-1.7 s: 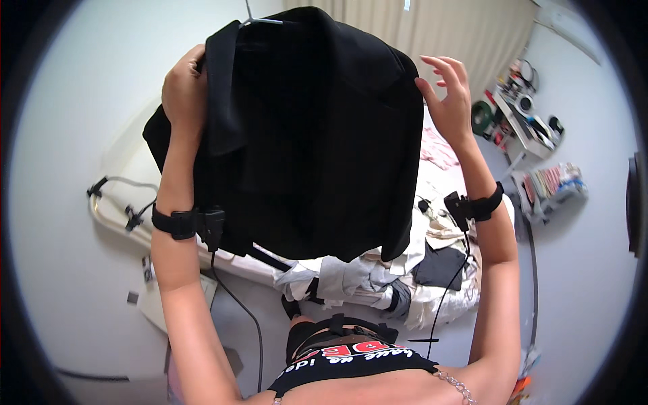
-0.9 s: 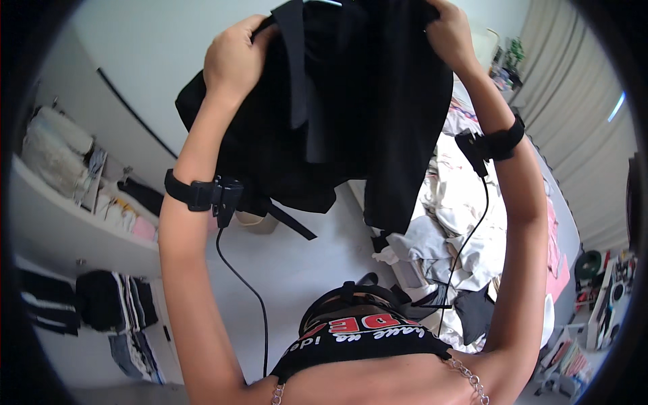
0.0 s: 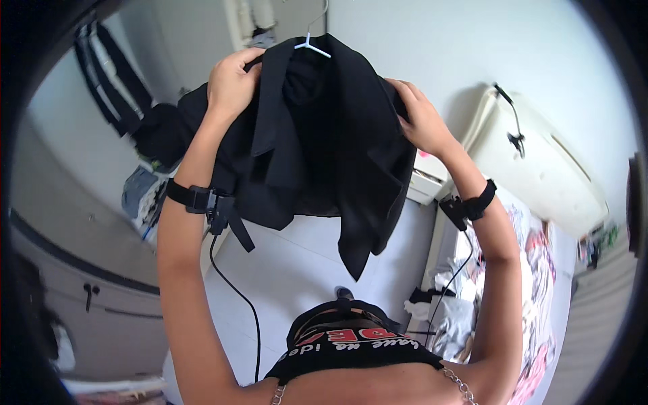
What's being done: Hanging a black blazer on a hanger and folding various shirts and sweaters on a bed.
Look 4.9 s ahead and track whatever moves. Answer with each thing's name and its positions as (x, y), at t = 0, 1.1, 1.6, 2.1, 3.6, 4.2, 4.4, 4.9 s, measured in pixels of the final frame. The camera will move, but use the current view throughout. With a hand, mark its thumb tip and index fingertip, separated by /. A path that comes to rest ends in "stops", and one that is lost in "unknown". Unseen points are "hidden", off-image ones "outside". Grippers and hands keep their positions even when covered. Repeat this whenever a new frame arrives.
black blazer on a hanger: (304, 147) (252, 197) (249, 184) (292, 197) (321, 176) (328, 175) (328, 174) (314, 191)
left hand: (261, 64)/(266, 53) (194, 163)/(188, 154) (201, 150)/(194, 144) (243, 150)/(243, 140) (299, 218)/(295, 205) (307, 135)/(288, 114) (307, 137)/(301, 130) (271, 134)/(262, 142)
right hand: (387, 114)/(390, 82) (285, 107)/(269, 98) (287, 121)/(278, 111) (268, 85)/(275, 106) (299, 72)/(302, 86) (303, 68)/(307, 80) (317, 62)/(321, 77) (299, 82)/(306, 98)

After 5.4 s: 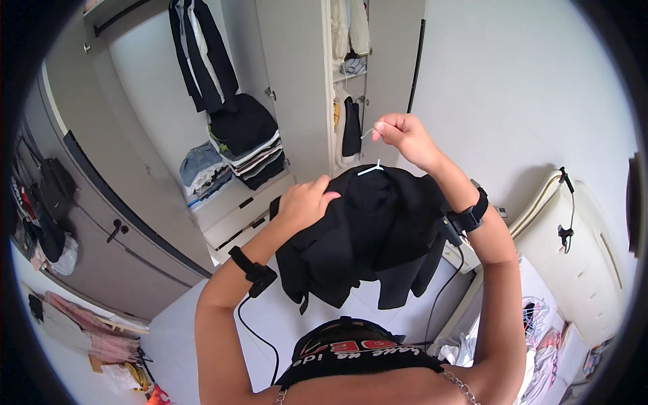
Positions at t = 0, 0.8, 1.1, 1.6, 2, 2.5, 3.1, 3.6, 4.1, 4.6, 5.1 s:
black blazer on a hanger: (362, 231) (343, 216) (340, 233) (341, 242) (351, 224) (353, 227) (368, 231) (378, 193) (379, 197) (339, 202) (252, 174)
left hand: (335, 196)/(325, 185) (307, 184)/(300, 165) (304, 184)/(297, 163) (301, 189)/(303, 174) (318, 180)/(311, 162) (318, 175)/(316, 159) (310, 179)/(314, 148) (280, 192)/(283, 185) (366, 153)/(366, 134) (330, 142)/(329, 134) (246, 121)/(245, 112)
right hand: (376, 125)/(376, 141) (388, 147)/(389, 154) (375, 192)/(371, 194) (391, 199)/(379, 185) (413, 166)/(410, 162) (386, 121)/(380, 142) (376, 119)/(376, 135) (407, 77)/(405, 89) (367, 98)/(367, 108) (358, 94)/(341, 93) (320, 153)/(319, 133)

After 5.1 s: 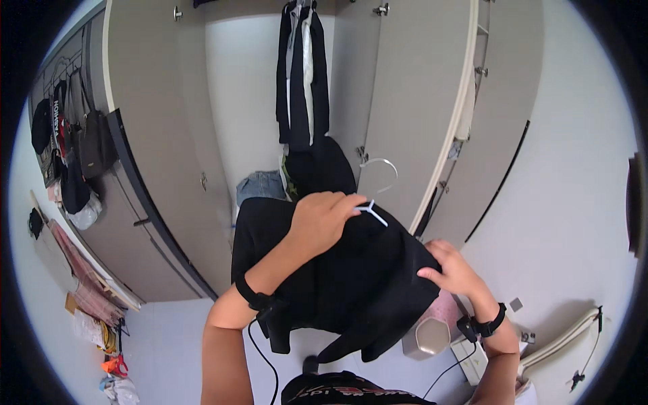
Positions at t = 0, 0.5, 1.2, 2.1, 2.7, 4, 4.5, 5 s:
black blazer on a hanger: (339, 275) (341, 196) (386, 121) (349, 81) (351, 75) (360, 88) stops
left hand: (357, 213)/(360, 202) (361, 156)/(364, 148) (359, 123)/(358, 101) (307, 140)/(309, 124) (302, 140)/(301, 128) (319, 130)/(323, 118) (335, 135)/(336, 125) (351, 136)/(345, 121)
right hand: (420, 275)/(425, 249) (399, 230)/(398, 216) (416, 121)/(422, 117) (356, 27)/(357, 24) (359, 11)/(360, 12) (366, 77)/(356, 63) (366, 120)/(378, 112) (367, 136)/(372, 130)

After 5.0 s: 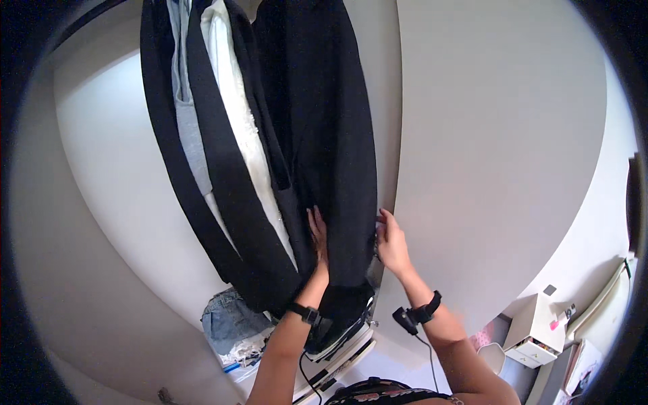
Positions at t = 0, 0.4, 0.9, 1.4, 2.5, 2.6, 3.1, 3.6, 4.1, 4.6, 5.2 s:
black blazer on a hanger: (326, 137) (326, 116) (327, 137) (327, 137) hidden hidden hidden hidden hidden hidden hidden
left hand: (338, 229)/(319, 207) (322, 241)/(304, 209) (351, 241)/(317, 215) (368, 257)/(351, 250) unknown
right hand: (378, 230)/(380, 214) (369, 239)/(381, 205) (350, 319)/(344, 309) (436, 370)/(439, 360) unknown

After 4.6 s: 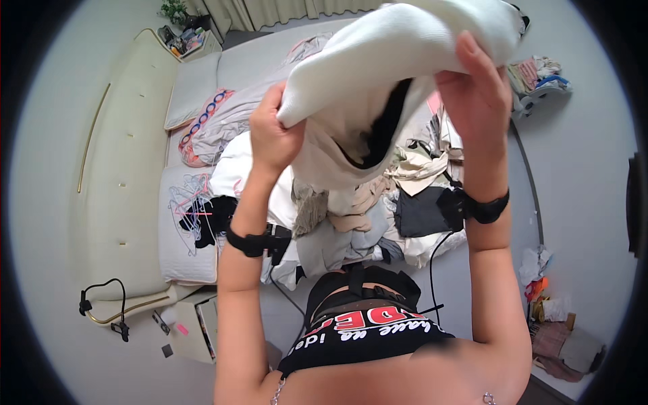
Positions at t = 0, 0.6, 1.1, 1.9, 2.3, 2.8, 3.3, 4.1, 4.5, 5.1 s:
white ribbed sweater: (375, 66) (341, 176) (345, 188) (336, 191) (327, 197) (324, 133) (345, 146) (345, 189) stops
white shirt with black trim: (364, 147) (359, 201) stops
left hand: (303, 110)/(298, 82) (295, 161)/(292, 150) (311, 226)/(308, 212) (273, 236)/(272, 235) (286, 258)/(287, 257) (225, 187)/(227, 183) (220, 168)/(225, 167) (301, 221)/(302, 218) (303, 227)/(303, 225) (290, 235)/(275, 232)
right hand: (479, 46)/(464, 14) (397, 147)/(396, 152) (391, 232)/(390, 234) (381, 202)/(381, 203) (346, 160)/(347, 149) (404, 53)/(402, 47) (460, 97)/(449, 88) (413, 189)/(415, 187) (431, 186)/(445, 186) (466, 180)/(464, 181)

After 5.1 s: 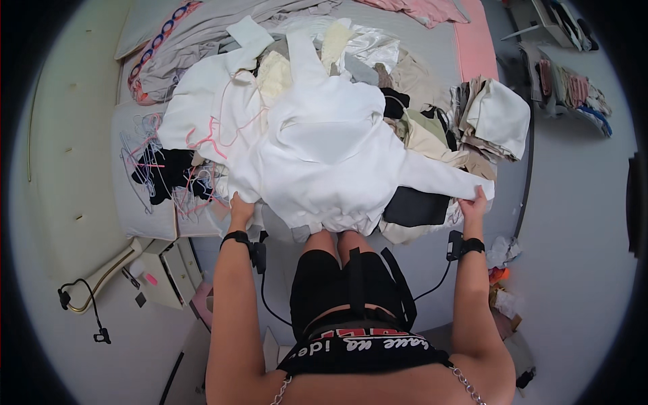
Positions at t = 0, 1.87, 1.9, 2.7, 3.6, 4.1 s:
white ribbed sweater: (329, 160) (312, 163) (312, 163) (314, 157) (313, 163) (321, 157)
left hand: (254, 200)/(236, 192) (317, 171)/(311, 162) (317, 172)/(311, 163) (331, 190)/(333, 182) (317, 185)/(325, 179) (245, 172)/(239, 169)
right hand: (476, 184)/(473, 180) (339, 175)/(343, 176) (343, 173)/(348, 173) (332, 175)/(324, 174) (302, 221)/(295, 210) (336, 227)/(331, 221)

